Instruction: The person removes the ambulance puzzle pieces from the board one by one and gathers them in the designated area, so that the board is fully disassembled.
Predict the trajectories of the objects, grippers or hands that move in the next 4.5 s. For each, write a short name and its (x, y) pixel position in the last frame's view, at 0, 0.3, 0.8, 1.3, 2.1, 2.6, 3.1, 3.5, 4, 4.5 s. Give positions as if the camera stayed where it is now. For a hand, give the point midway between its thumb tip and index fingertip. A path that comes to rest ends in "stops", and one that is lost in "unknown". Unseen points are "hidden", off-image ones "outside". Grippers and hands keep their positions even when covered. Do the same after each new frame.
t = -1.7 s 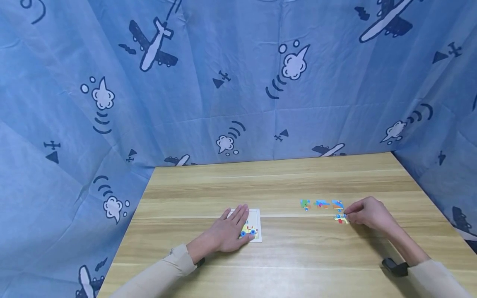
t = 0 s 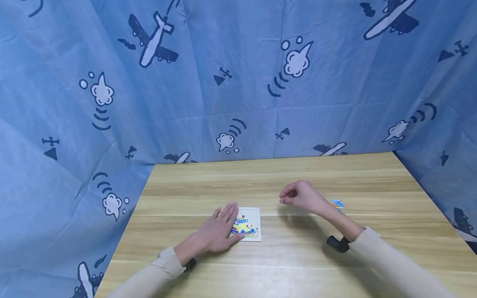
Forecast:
yellow puzzle piece with blue window and red siren: (243, 222) (243, 222) (243, 222) (242, 222) (242, 222) (242, 222) (241, 223) (241, 222) (252, 210) (276, 196)
right hand: (288, 200) (270, 207) (255, 218) (253, 222) (254, 222) (255, 220) (252, 220) (251, 219) (264, 207) (288, 194)

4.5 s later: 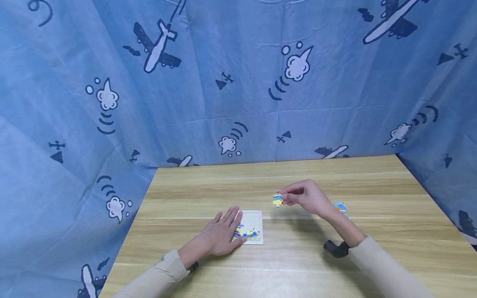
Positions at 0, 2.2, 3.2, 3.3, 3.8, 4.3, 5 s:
yellow puzzle piece with blue window and red siren: (277, 199) (327, 220) stops
right hand: (290, 197) (338, 218) (335, 198) (329, 196) (299, 192) (272, 204) (248, 220)

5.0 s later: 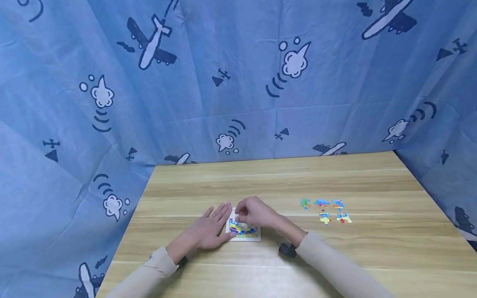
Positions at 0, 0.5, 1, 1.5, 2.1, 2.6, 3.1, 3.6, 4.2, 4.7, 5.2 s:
puzzle piece with blue and purple pattern: (234, 222) (233, 222) (233, 222) (233, 222) (233, 222) (237, 215) (257, 203) (285, 198) (306, 207) (309, 213) (309, 215)
right hand: (245, 217) (244, 224) (244, 225) (245, 222) (242, 220) (248, 213) (268, 201) (296, 196) (317, 205) (320, 210) (319, 212)

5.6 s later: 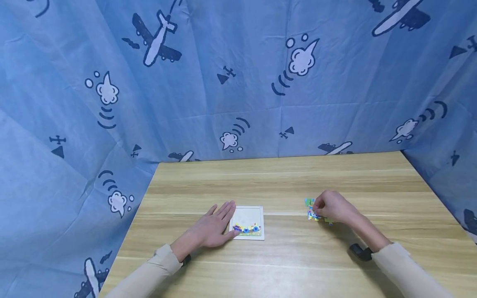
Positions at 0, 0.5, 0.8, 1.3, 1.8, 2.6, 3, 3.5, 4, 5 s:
right hand: (324, 213) (323, 213) (323, 213) (310, 204) (281, 216) (263, 230) (264, 231) (264, 231) (264, 231) (267, 234)

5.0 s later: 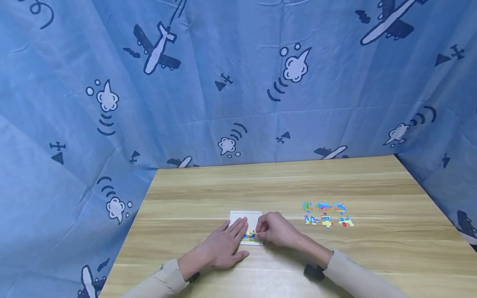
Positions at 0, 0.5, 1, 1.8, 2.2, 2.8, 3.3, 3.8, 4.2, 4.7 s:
yellow corner puzzle piece with blue wheel: (254, 234) (256, 233) (272, 218) (330, 209) (347, 222) (353, 235) stops
right hand: (265, 236) (269, 234) (284, 219) (342, 209) (361, 221) (364, 233) (365, 235) (365, 234) (365, 233) (338, 214)

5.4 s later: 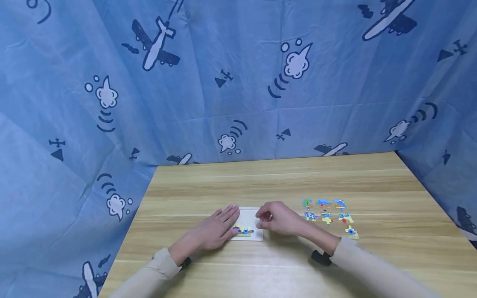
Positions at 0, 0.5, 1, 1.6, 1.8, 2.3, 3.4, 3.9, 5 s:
yellow edge puzzle piece with blue wheel and purple tab: (246, 233) (246, 233) (246, 232) (246, 232) (245, 232) (246, 232) (299, 201) (327, 215) (330, 232)
right hand: (266, 222) (256, 232) (256, 233) (257, 232) (259, 230) (259, 230) (313, 201) (340, 215) (343, 228)

